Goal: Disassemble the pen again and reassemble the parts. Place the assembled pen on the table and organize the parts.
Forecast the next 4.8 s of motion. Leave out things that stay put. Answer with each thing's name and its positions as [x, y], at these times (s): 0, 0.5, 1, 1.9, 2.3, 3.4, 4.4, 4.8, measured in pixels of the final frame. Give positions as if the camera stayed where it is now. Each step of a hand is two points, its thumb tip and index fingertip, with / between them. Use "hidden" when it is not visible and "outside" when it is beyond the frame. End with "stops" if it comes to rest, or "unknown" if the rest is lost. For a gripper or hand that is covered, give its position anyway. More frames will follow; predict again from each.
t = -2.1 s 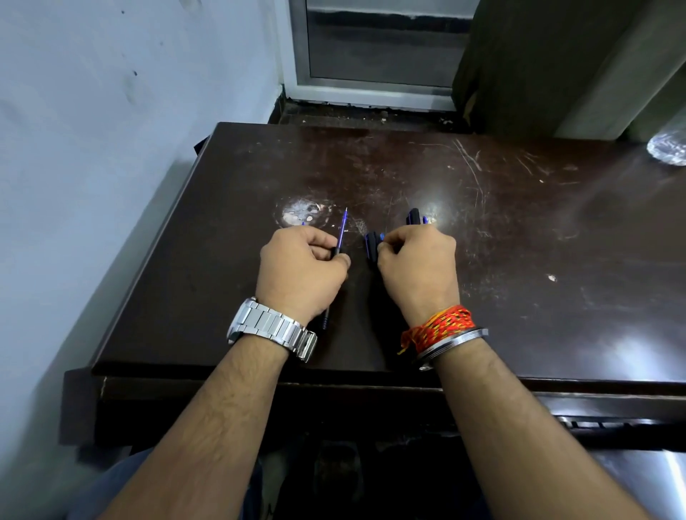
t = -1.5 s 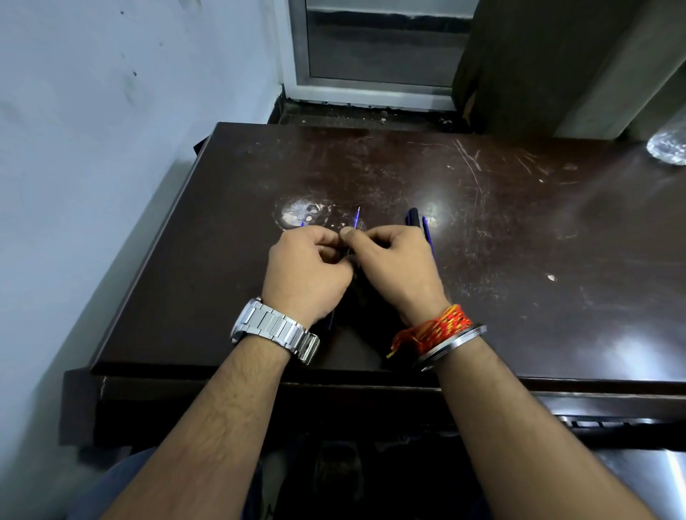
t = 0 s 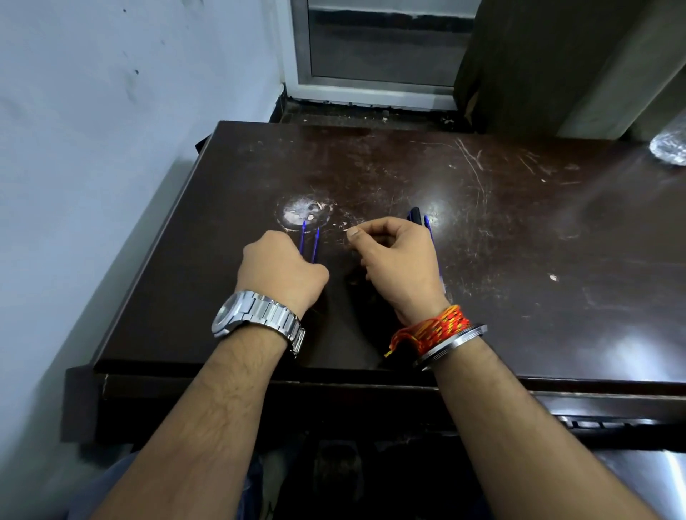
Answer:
blue ink refill: [429, 227] [429, 227] [429, 227] [427, 225] [427, 225] [396, 184] [345, 210] [345, 209]
black pen barrel: hidden hidden hidden hidden hidden [365, 281] [345, 263] [351, 265]
left hand: [309, 268]/[301, 270] [302, 256]/[298, 260] [306, 252]/[295, 257] [320, 223]/[317, 242] [328, 238]/[340, 214] [391, 263]/[377, 251] [365, 239]/[346, 220] [362, 234]/[350, 225]
right hand: [349, 227]/[351, 238] [349, 229]/[353, 241] [356, 231]/[359, 244] [413, 224]/[407, 236] [436, 239]/[427, 242] [394, 188]/[392, 181] [393, 243]/[387, 243] [393, 245]/[393, 247]

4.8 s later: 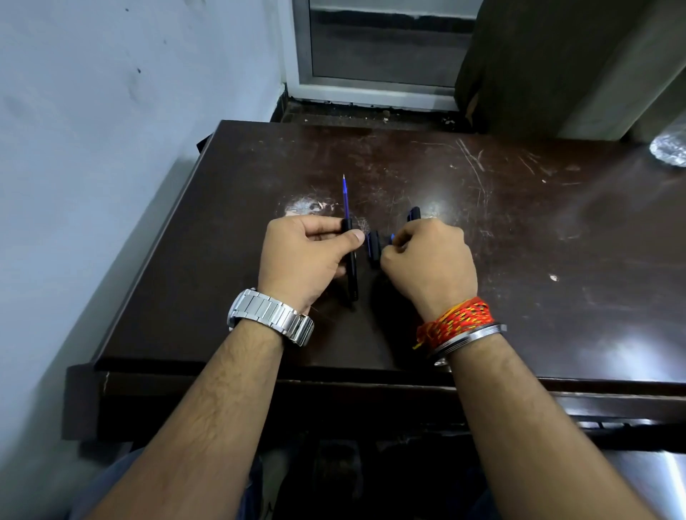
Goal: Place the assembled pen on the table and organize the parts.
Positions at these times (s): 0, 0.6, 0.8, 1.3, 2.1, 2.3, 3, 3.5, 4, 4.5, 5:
blue ink refill: [347, 208] [376, 222] [380, 227] [379, 224] hidden hidden hidden hidden hidden hidden hidden
black pen barrel: [352, 264] [368, 276] [370, 282] [369, 281] [353, 269] stops
black pen grip with blue tip: [390, 242] [403, 177] [397, 178] [387, 185] [359, 201] [362, 205] [365, 205] [366, 207] [365, 206] [367, 206] [359, 207]
left hand: [363, 233]/[351, 224] [388, 269]/[373, 257] [391, 275]/[377, 261] [387, 271]/[374, 259] [377, 241]/[357, 235] [376, 242]/[356, 235] [378, 247]/[355, 235] [376, 249]/[356, 238] [375, 250]/[354, 237] [373, 250]/[356, 237] [364, 254]/[352, 241]
right hand: [394, 245]/[393, 246] [404, 188]/[401, 182] [401, 190]/[394, 183] [389, 199]/[381, 190] [361, 215]/[355, 210] [355, 218]/[369, 209] [351, 211]/[369, 213] [346, 214]/[371, 217] [344, 216]/[369, 221] [340, 221]/[366, 224] [338, 236]/[374, 226]

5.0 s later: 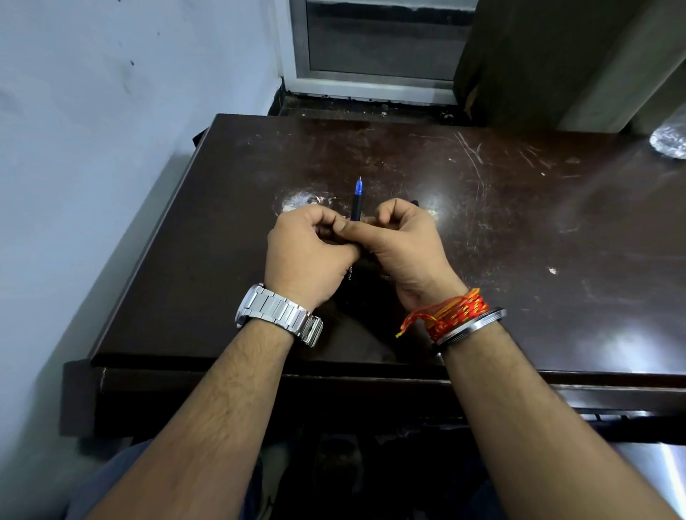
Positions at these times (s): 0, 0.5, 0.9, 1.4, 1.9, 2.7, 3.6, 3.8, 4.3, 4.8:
black pen grip with blue tip: [357, 201] [357, 203] [358, 202] [359, 203] [360, 203] [358, 205] [360, 203] [362, 203] [344, 206] [350, 211]
black pen cap with blue clip: hidden hidden hidden hidden hidden hidden hidden hidden [371, 239] [379, 211]
right hand: [336, 230]/[372, 220] [334, 229]/[365, 214] [339, 228]/[350, 220] [343, 218]/[360, 217] [340, 215]/[359, 217] [340, 218]/[348, 224] [343, 211]/[340, 221] [341, 210]/[343, 219] [378, 234]/[378, 235] [378, 218]/[377, 222]

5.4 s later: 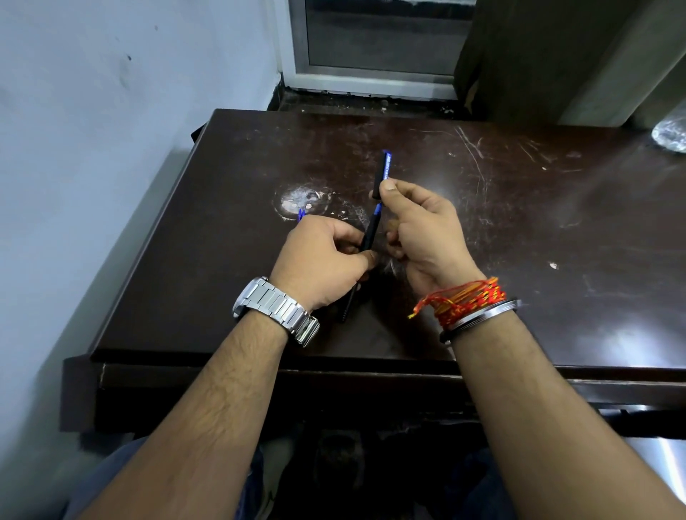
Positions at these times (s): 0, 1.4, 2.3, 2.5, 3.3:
blue ink refill: hidden hidden [302, 240] [308, 242] [316, 241]
blue ink refill: hidden hidden [298, 239] [305, 241] [312, 240]
black pen barrel: [357, 273] [432, 240] [420, 244] [414, 250] [406, 256]
black pen cap with blue clip: [383, 175] [440, 180] [412, 208] [413, 211] [405, 217]
capped black pen: [413, 200] [413, 200] [404, 221] [402, 225] [392, 228]
left hand: [376, 253]/[373, 248] [362, 217]/[331, 194] [314, 248]/[300, 249] [313, 250]/[307, 255] [321, 244]/[316, 248]
right hand: [383, 185]/[375, 193] [427, 191]/[432, 189] [406, 232]/[418, 210] [396, 234]/[411, 227] [385, 232]/[412, 236]

